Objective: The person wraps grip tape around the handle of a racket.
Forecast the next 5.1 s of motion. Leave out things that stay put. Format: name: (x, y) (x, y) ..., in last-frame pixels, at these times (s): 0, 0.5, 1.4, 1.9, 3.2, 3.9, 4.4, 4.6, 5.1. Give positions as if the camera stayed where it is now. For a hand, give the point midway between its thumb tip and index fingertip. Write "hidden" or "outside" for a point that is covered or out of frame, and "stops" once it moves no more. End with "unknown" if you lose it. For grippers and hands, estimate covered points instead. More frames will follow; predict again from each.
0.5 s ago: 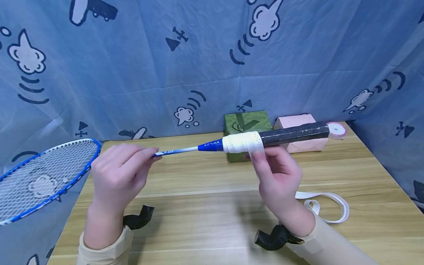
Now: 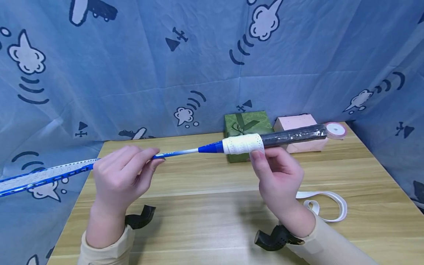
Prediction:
left hand: (166, 154) (160, 157) (162, 161) (161, 165) (162, 158) (162, 157) stops

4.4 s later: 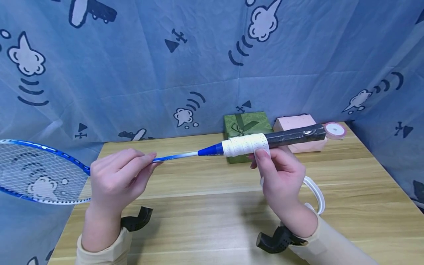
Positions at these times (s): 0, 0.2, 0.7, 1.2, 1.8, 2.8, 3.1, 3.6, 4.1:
blue and white badminton racket: (169, 158) (169, 158) (169, 158) (168, 158) (167, 157) (163, 151) stops
left hand: (164, 159) (164, 159) (165, 158) (164, 160) (164, 160) (161, 150) stops

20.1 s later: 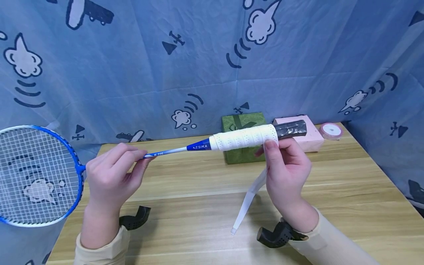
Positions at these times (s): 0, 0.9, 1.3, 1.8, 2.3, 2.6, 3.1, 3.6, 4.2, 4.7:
right hand: (273, 144) (277, 144) (276, 142) (276, 143) (276, 142) (277, 143) (280, 141) stops

